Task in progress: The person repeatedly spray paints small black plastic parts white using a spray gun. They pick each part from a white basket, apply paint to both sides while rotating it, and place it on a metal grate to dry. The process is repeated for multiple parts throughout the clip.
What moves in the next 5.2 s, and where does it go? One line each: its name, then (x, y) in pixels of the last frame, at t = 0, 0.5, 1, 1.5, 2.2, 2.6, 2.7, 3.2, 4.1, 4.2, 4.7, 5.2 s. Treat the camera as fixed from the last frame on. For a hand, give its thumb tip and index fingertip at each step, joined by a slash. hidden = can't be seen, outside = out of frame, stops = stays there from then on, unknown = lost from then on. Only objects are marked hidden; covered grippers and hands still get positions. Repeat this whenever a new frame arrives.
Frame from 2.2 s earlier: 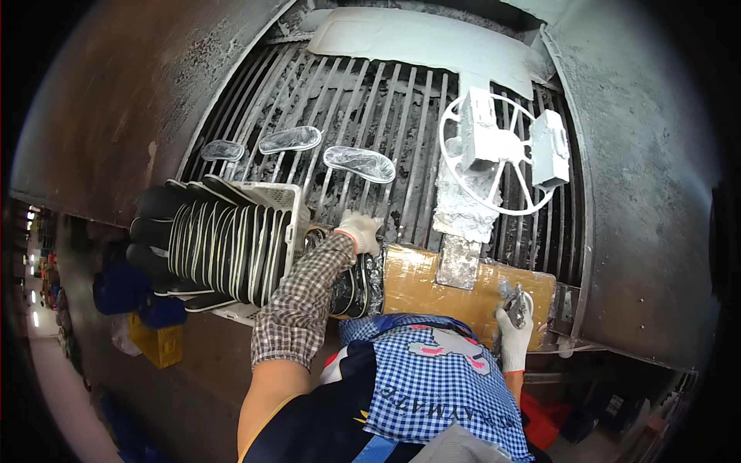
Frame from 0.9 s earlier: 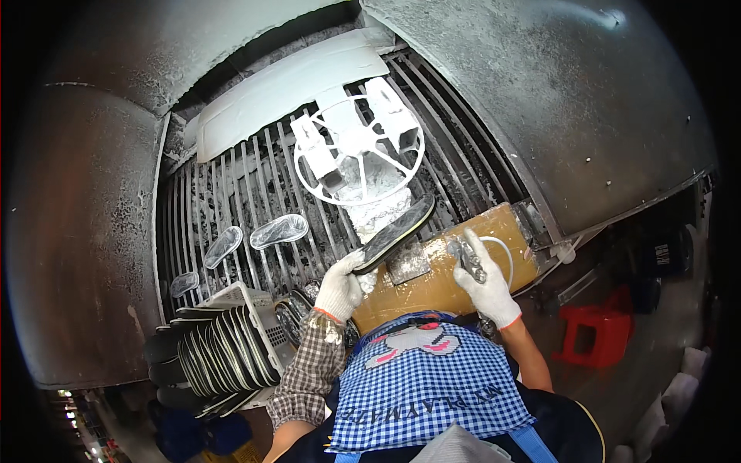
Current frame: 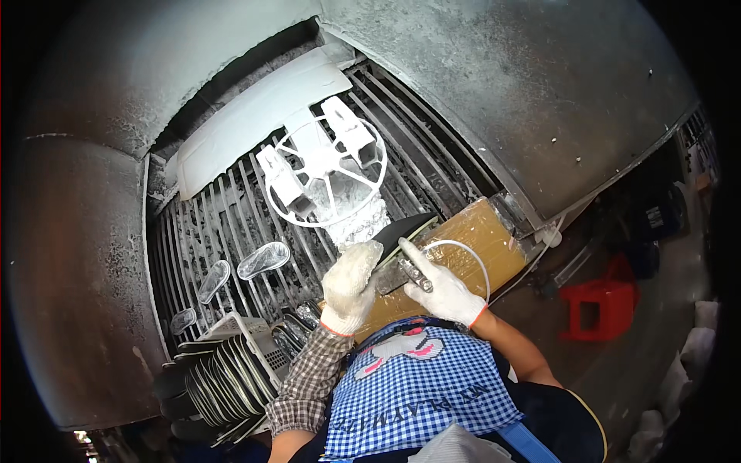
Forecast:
metal spray gun: (413, 272) (415, 273) (429, 278) (438, 268) (440, 266) (440, 263) (447, 241) (346, 209) (375, 179) (379, 177) (406, 169) (426, 154)
black film-covered shoe sole: (394, 237) (394, 241) (365, 181) (287, 130) (289, 137) (289, 138) (286, 140) (286, 140) (286, 140) (286, 140) (286, 140) (294, 138)
left hand: (371, 272)/(377, 249) (370, 271)/(373, 249) (307, 199)/(300, 177) (245, 144)/(244, 130) (261, 153)/(260, 152) (255, 157)/(251, 156) (241, 184)/(233, 181) (337, 229)/(336, 208) (335, 228)/(338, 211) (334, 227)/(338, 213) (325, 232)/(330, 211) (308, 234)/(314, 220)
right hand: (409, 289)/(405, 239) (411, 289)/(404, 241) (424, 295)/(415, 256) (434, 286)/(430, 251) (435, 280)/(431, 247) (434, 274)/(433, 242) (437, 252)/(439, 221) (336, 231)/(322, 179) (362, 197)/(359, 158) (366, 194)/(363, 157) (390, 177)/(389, 141) (414, 163)/(414, 128)

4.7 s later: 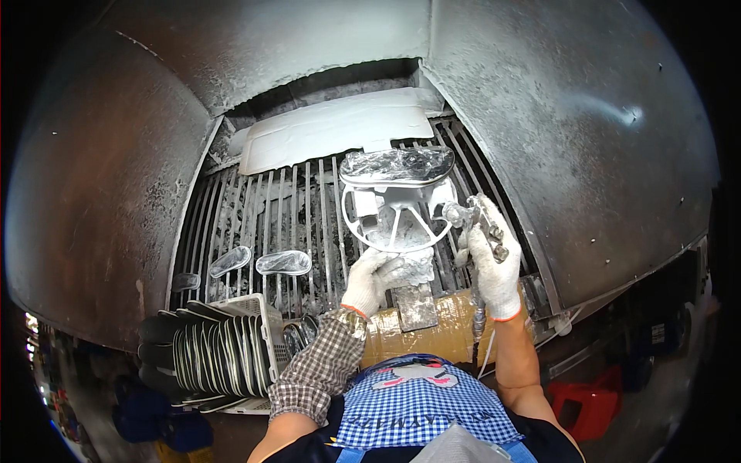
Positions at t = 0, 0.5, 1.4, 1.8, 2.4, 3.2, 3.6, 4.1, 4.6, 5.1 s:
metal spray gun: (483, 228) (501, 222) (517, 241) (523, 238) (497, 247) (483, 224) (471, 225) (500, 218) (462, 226) (500, 220)
left hand: (383, 256)/(392, 240) (366, 252)/(374, 242) (365, 251)/(373, 245) (368, 251)/(378, 242) (334, 239)/(343, 233) (315, 220)/(324, 215) (316, 220)/(323, 216) (356, 249)/(371, 245) (364, 249)/(382, 244) (347, 247)/(368, 242)
right hand: (471, 230)/(475, 201) (492, 226)/(497, 198) (511, 245)/(515, 215) (516, 244)/(517, 215) (490, 255)/(487, 222) (474, 229)/(479, 200) (461, 236)/(464, 203) (486, 222)/(497, 197) (452, 233)/(454, 201) (491, 220)/(496, 195)

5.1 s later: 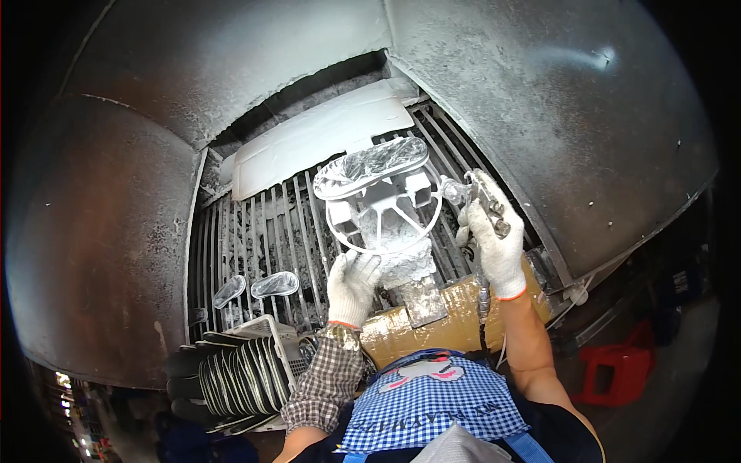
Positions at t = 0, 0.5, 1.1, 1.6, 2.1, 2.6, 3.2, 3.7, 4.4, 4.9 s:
metal spray gun: (480, 204) (500, 222) (504, 236) (485, 245) (451, 228) (484, 208) (439, 231) (495, 255) (494, 280) (486, 287)
black film-covered shoe sole: (370, 167) (372, 166) (377, 169) (376, 171) (373, 174) (371, 171) (370, 169) (369, 170) (369, 170) (295, 210)
left hand: (338, 256)/(360, 247) (326, 252)/(343, 247) (348, 256)/(370, 248) (320, 252)/(338, 247) (340, 258)/(358, 251) (352, 257)/(367, 248) (344, 254)/(356, 245) (364, 258)/(373, 254) (394, 174)/(390, 168) (299, 221)/(304, 209)
right hand: (469, 207)/(473, 177) (495, 229)/(498, 197) (501, 242)/(502, 206) (478, 258)/(475, 220) (442, 240)/(443, 206) (471, 217)/(478, 184) (429, 245)/(431, 205) (488, 263)/(494, 233) (488, 285)/(491, 262) (480, 290)/(480, 268)

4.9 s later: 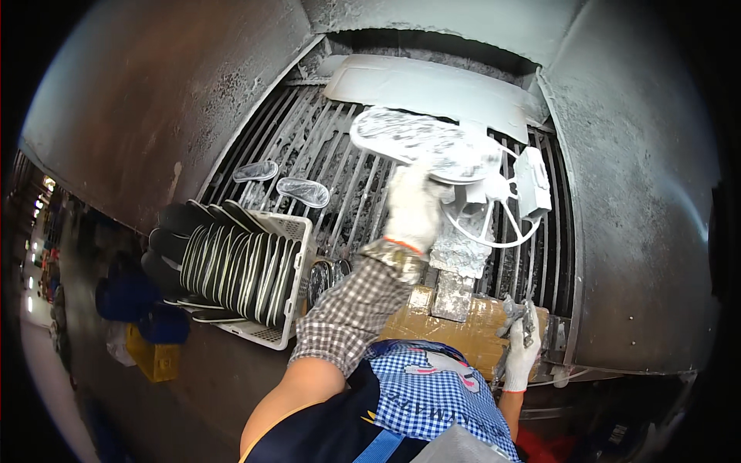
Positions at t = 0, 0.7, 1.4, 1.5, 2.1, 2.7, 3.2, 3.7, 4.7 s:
metal spray gun: (522, 322) (513, 315) (508, 324) (508, 324) (508, 328) (498, 327) (474, 326) (518, 328) (478, 316)
black film-covered shoe sole: (426, 145) (376, 211) (360, 203) stops
black film-covered shoe sole: hidden hidden (363, 306) (363, 305) (406, 303) (459, 276) (488, 288) (495, 285) (504, 281)
left hand: (428, 157)/(434, 150) (375, 216)/(383, 214) (364, 261)/(364, 241) (364, 274)/(365, 250) (400, 289)/(404, 280) (420, 275)/(432, 273) (448, 283)/(459, 284) (452, 288)/(460, 264) (461, 287)/(489, 276)
right hand: (517, 321)/(525, 303) (506, 316)/(513, 298) (504, 320)/(512, 305) (503, 321)/(512, 305) (501, 327)/(511, 310) (488, 332)/(506, 306) (464, 334)/(484, 298) (510, 327)/(532, 309) (470, 324)/(491, 288)

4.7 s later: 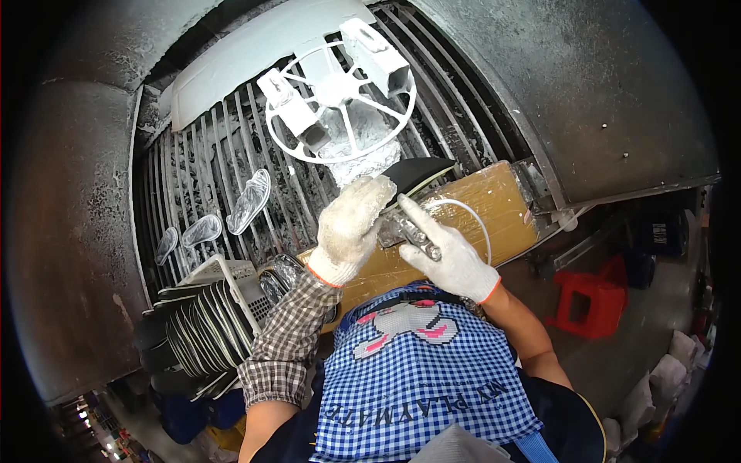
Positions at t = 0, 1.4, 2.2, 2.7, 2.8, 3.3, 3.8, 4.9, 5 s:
metal spray gun: (411, 235) (488, 207) (488, 204) (437, 156) (399, 147) (373, 119) (414, 103) (467, 111) (477, 106)
black film-covered shoe sole: (405, 183) (301, 35) (304, 48) (298, 49) (298, 49) (298, 49) (298, 49) (310, 50) (312, 49)
left hand: (375, 215)/(390, 186) (251, 60)/(257, 47) (255, 71)/(261, 79) (306, 167)/(305, 167) (322, 173)/(329, 166) (338, 165)/(350, 154) (334, 168)/(348, 157) (310, 172)/(320, 161) (307, 172)/(317, 161)
right hand: (408, 249)/(405, 195) (478, 213)/(488, 184) (478, 211)/(488, 180) (423, 173)/(419, 118) (386, 171)/(376, 107) (357, 137)/(349, 79) (400, 126)/(398, 79) (455, 122)/(452, 76) (463, 113)/(462, 71)

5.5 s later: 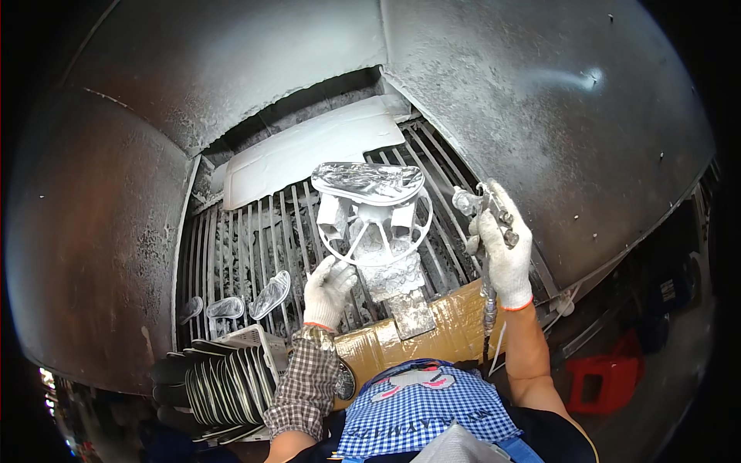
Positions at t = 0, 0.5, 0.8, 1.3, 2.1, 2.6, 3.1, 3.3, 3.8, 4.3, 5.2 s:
metal spray gun: (491, 214) (493, 232) (494, 235) (477, 241) (449, 230) (444, 228) (469, 211) (480, 204) (439, 235) (487, 221) (487, 241)
left hand: (325, 265)/(332, 258) (363, 269)/(373, 258) (348, 268)/(360, 257) (317, 263)/(329, 255) (295, 246)/(304, 241) (295, 245)/(302, 243) (346, 268)/(359, 258) (342, 266)/(355, 256) (333, 268)/(349, 257) (314, 263)/(326, 256) (342, 269)/(355, 258)
right hand: (483, 217)/(487, 187) (483, 240)/(485, 208) (488, 244)/(487, 211) (469, 252)/(467, 218) (439, 239)/(440, 206) (436, 234)/(439, 200) (460, 213)/(462, 186) (472, 205)/(477, 178) (428, 245)/(428, 209) (480, 225)/(485, 196) (481, 251)/(482, 217)

